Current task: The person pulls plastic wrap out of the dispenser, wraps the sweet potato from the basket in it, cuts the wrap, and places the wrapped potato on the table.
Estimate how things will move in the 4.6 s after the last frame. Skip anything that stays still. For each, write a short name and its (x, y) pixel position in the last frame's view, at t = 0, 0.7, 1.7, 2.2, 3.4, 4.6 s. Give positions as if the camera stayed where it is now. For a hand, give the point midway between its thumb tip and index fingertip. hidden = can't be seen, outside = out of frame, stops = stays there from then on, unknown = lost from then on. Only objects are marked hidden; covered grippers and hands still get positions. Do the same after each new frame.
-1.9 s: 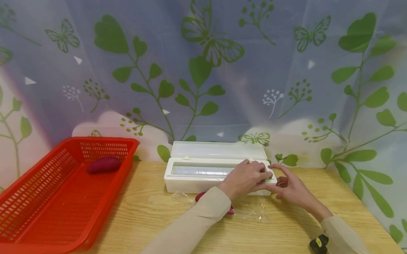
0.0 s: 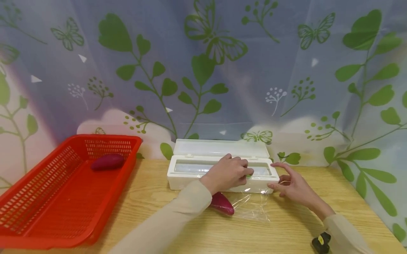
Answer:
clear plastic wrap sheet: (243, 207) (243, 207) (243, 207) (243, 207) (243, 207) (234, 207)
green slide cutter: (250, 175) (226, 174) (197, 173) (193, 172) (178, 172) hidden
left hand: (245, 174) (222, 173) (194, 171) (189, 171) (181, 171) (195, 180)
right hand: (266, 171) (266, 172) (266, 172) (266, 172) (266, 172) (270, 195)

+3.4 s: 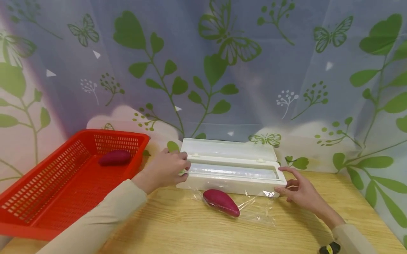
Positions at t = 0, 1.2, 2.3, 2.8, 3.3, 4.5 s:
purple sweet potato: (221, 202) (221, 202) (221, 202) (221, 202) (221, 202) (227, 210)
clear plastic wrap sheet: (245, 208) (243, 210) (237, 217) (238, 216) (237, 216) (226, 214)
left hand: (188, 171) (202, 180) (196, 215) (203, 209) (201, 209) (207, 206)
right hand: (273, 175) (277, 199) (267, 239) (261, 230) (261, 236) (229, 209)

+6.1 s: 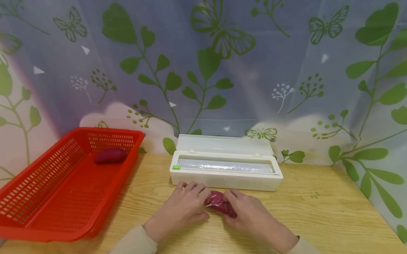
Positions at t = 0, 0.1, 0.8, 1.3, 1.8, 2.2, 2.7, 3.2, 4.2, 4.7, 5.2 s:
purple sweet potato: (219, 202) (220, 203) (223, 209) (227, 214) (225, 215) (224, 219) (224, 214) stops
clear plastic wrap sheet: (220, 203) (221, 204) (225, 210) (230, 215) (226, 216) (224, 219) (226, 215) (224, 216) (224, 214) stops
left hand: (209, 201) (211, 200) (216, 199) (220, 201) (219, 198) (218, 213) (215, 208) (215, 208) (214, 205) (204, 204) (213, 202)
right hand: (223, 204) (225, 205) (226, 203) (231, 204) (232, 204) (232, 209) (240, 200) (232, 208) (229, 211) stops

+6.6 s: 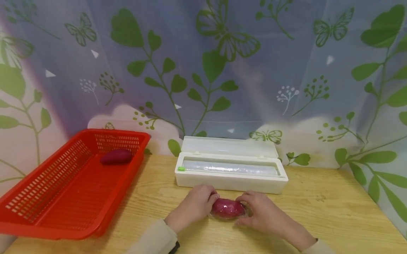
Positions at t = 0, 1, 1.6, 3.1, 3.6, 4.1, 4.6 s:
purple sweet potato: (228, 208) (253, 208) (312, 202) (325, 192) stops
clear plastic wrap sheet: (228, 208) (251, 207) (311, 201) (324, 192) stops
left hand: (217, 194) (198, 179) (198, 176) (197, 173) (200, 167) (197, 163) (192, 160)
right hand: (233, 207) (249, 204) (307, 201) (318, 186) (282, 171) (264, 166) (268, 163)

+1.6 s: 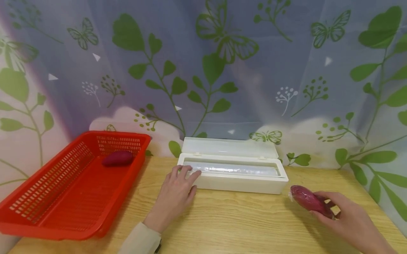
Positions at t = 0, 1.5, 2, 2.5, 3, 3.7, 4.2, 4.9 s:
purple sweet potato: (310, 201) (324, 192) stops
clear plastic wrap sheet: (310, 201) (324, 191) stops
clear plastic wrap sheet: hidden hidden hidden (231, 169) (231, 166) (230, 164) (230, 162) (230, 156)
left hand: (198, 176) (198, 174) (200, 167) (198, 164) (193, 161) (190, 156) (190, 153) (189, 145)
right hand: (308, 201) (318, 186) (282, 171) (264, 166) (268, 164) (269, 161) (271, 158) (274, 148)

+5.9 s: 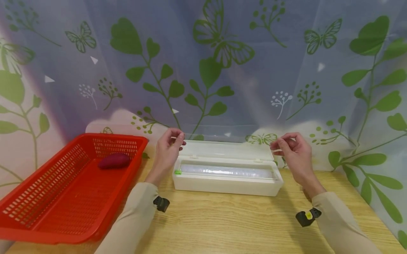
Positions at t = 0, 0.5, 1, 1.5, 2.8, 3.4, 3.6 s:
clear plastic wrap sheet: (227, 154) (227, 150) (228, 145) (229, 142) (229, 134) (230, 129) (230, 128)
left hand: (185, 134) (185, 129) (183, 124) (182, 120) (179, 106) (177, 99) (177, 96)
right hand: (275, 139) (277, 134) (279, 128) (282, 122) (288, 106) (289, 98) (292, 96)

